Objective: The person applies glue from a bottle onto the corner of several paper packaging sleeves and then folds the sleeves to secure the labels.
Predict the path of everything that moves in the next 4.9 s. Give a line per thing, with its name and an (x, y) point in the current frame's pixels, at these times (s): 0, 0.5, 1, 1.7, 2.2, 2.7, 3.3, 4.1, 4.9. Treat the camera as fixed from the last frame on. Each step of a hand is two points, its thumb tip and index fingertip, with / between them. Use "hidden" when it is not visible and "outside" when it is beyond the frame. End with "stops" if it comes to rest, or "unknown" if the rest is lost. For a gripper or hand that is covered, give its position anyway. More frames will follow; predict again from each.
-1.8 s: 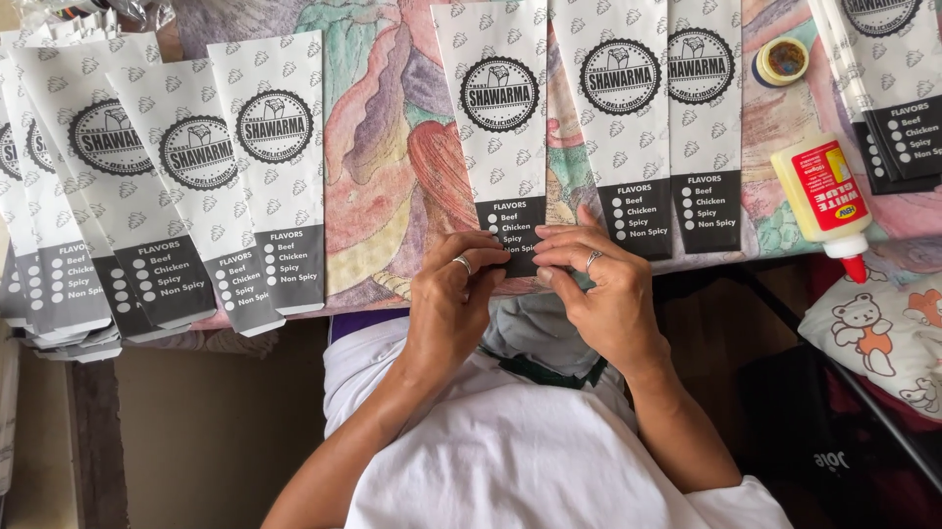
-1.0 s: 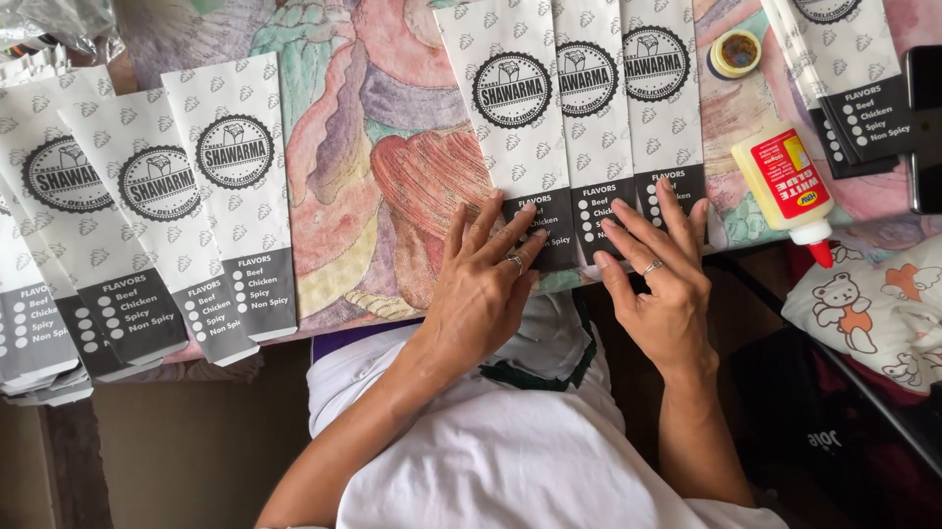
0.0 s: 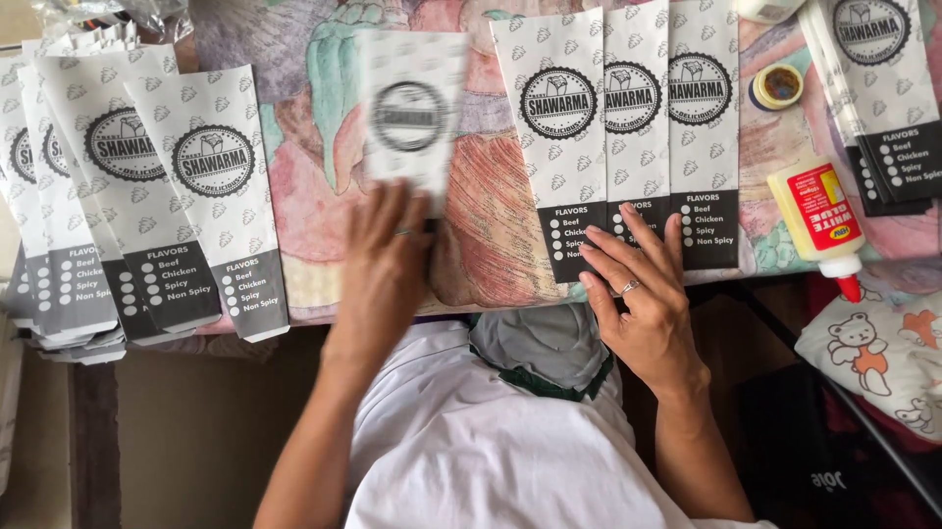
shawarma paper sleeve: (408, 162) (489, 153) (491, 151) (483, 154) stops
shawarma paper sleeve: (222, 201) (222, 201) (222, 201) (222, 201) (222, 201) (210, 207) (425, 151) (399, 162) (400, 167)
left hand: (432, 236)/(432, 192) (538, 229)/(518, 188) (507, 291)/(499, 279) (501, 276)/(495, 274) (497, 274)/(494, 270) (260, 279)/(270, 222) (463, 218)/(459, 177) (422, 292)/(421, 284) (441, 280)/(425, 273)
right hand: (581, 269)/(580, 250) (580, 270)/(581, 245) (526, 286)/(533, 271) (516, 275)/(526, 279) (521, 271)/(520, 269) (514, 276)/(493, 267) (518, 276)/(497, 260) (438, 292)/(441, 285) (447, 280)/(450, 280)

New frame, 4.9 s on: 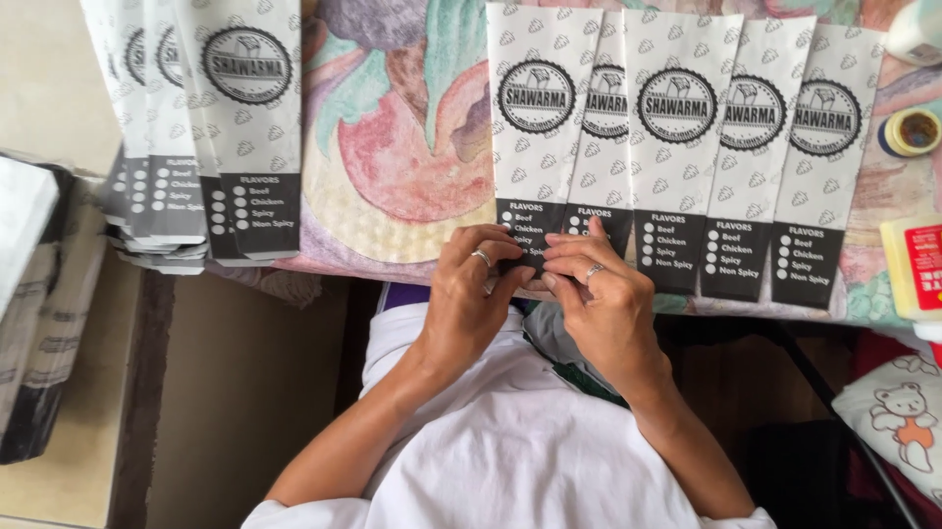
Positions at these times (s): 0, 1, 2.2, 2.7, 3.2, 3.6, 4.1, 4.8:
shawarma paper sleeve: (250, 113) (463, 131) (471, 133) (466, 137) (478, 137) stops
shawarma paper sleeve: hidden (246, 121) (246, 121) (246, 121) (244, 122) (414, 122) stops
left hand: (535, 265)/(523, 255) (485, 225)/(489, 174) (460, 257)/(461, 252) (470, 260)/(458, 247) (300, 209)/(304, 173) (419, 224)/(441, 172) (406, 241)/(417, 205) (407, 263)/(403, 241)
right hand: (541, 266)/(544, 267) (544, 270)/(534, 261) (473, 259)/(483, 263) (478, 263)/(484, 263) (484, 263)/(487, 259) (486, 261)/(483, 253) (518, 262)/(519, 245) (432, 264)/(436, 253)

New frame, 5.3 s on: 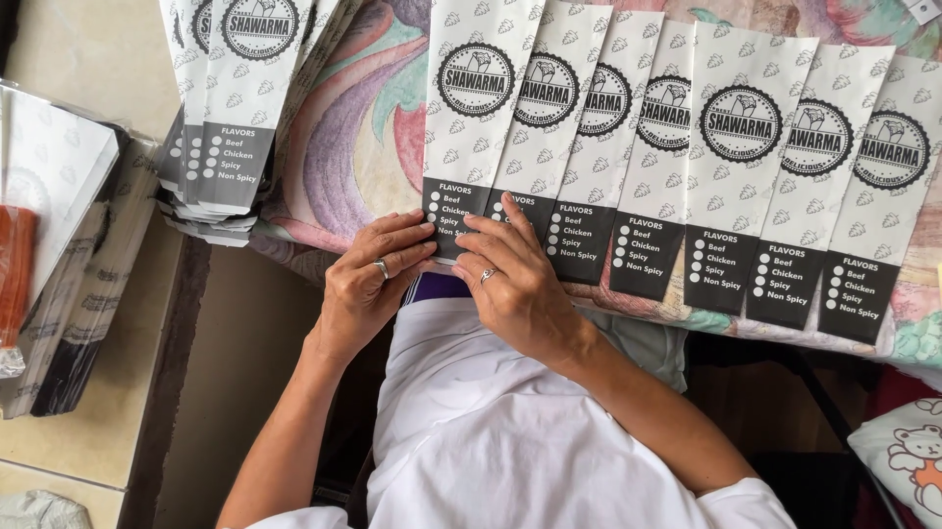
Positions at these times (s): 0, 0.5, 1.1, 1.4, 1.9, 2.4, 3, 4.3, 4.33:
shawarma paper sleeve: (247, 78) (247, 78) (247, 78) (245, 93) (378, 107) (393, 120) (406, 126) (395, 124) (396, 123)
left hand: (435, 256)/(439, 245) (434, 238)/(433, 236) (362, 224)/(389, 217) (254, 189)/(233, 142) (440, 231)/(405, 181) (412, 224)/(413, 194) (403, 251)/(402, 240) (388, 236)/(391, 230) (387, 237)/(392, 229)
right hand: (448, 261)/(460, 261) (456, 250)/(464, 252) (458, 256)/(460, 252) (456, 257)/(461, 253) (463, 251)/(455, 239) (468, 253)/(459, 245) (417, 257)/(428, 246) (425, 245)/(429, 245) (426, 246)/(429, 245)

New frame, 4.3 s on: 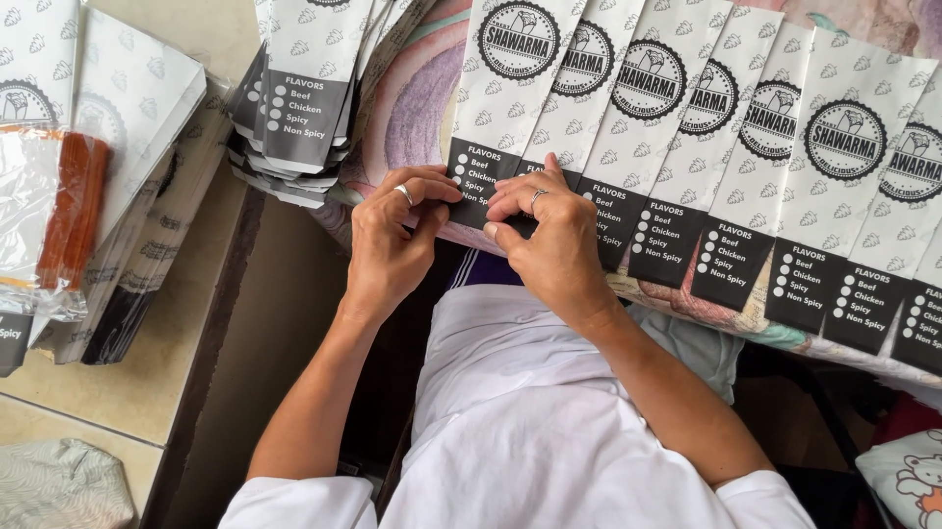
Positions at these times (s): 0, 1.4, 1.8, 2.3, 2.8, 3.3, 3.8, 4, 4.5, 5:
shawarma paper sleeve: (503, 90) (523, 100) stops
shawarma paper sleeve: (315, 35) (416, 55) (455, 68) (562, 141) (467, 72) (465, 78) (469, 65) (469, 65) (468, 63) (462, 79)
stack of shawarma paper sleeves: (312, 68) (312, 68) (312, 68) (312, 68) (312, 68) (312, 68) (333, 67) (336, 63) (326, 74) (326, 74)
left hand: (449, 210)/(458, 203) (451, 135)/(433, 125) (440, 173)/(457, 139) (431, 191)/(445, 174) (443, 182)/(418, 171) (437, 183)/(417, 172) (434, 49)/(442, 29) (392, 50)/(421, 20) (444, 161)/(456, 128) (442, 174)/(446, 140)
right hand: (485, 226)/(491, 225) (486, 230)/(495, 225) (495, 223)/(493, 213) (468, 211)/(469, 195) (473, 217)/(482, 199) (473, 224)/(481, 204) (487, 226)/(487, 205) (486, 228)/(487, 207) (492, 229)/(490, 205) (484, 230)/(477, 205)

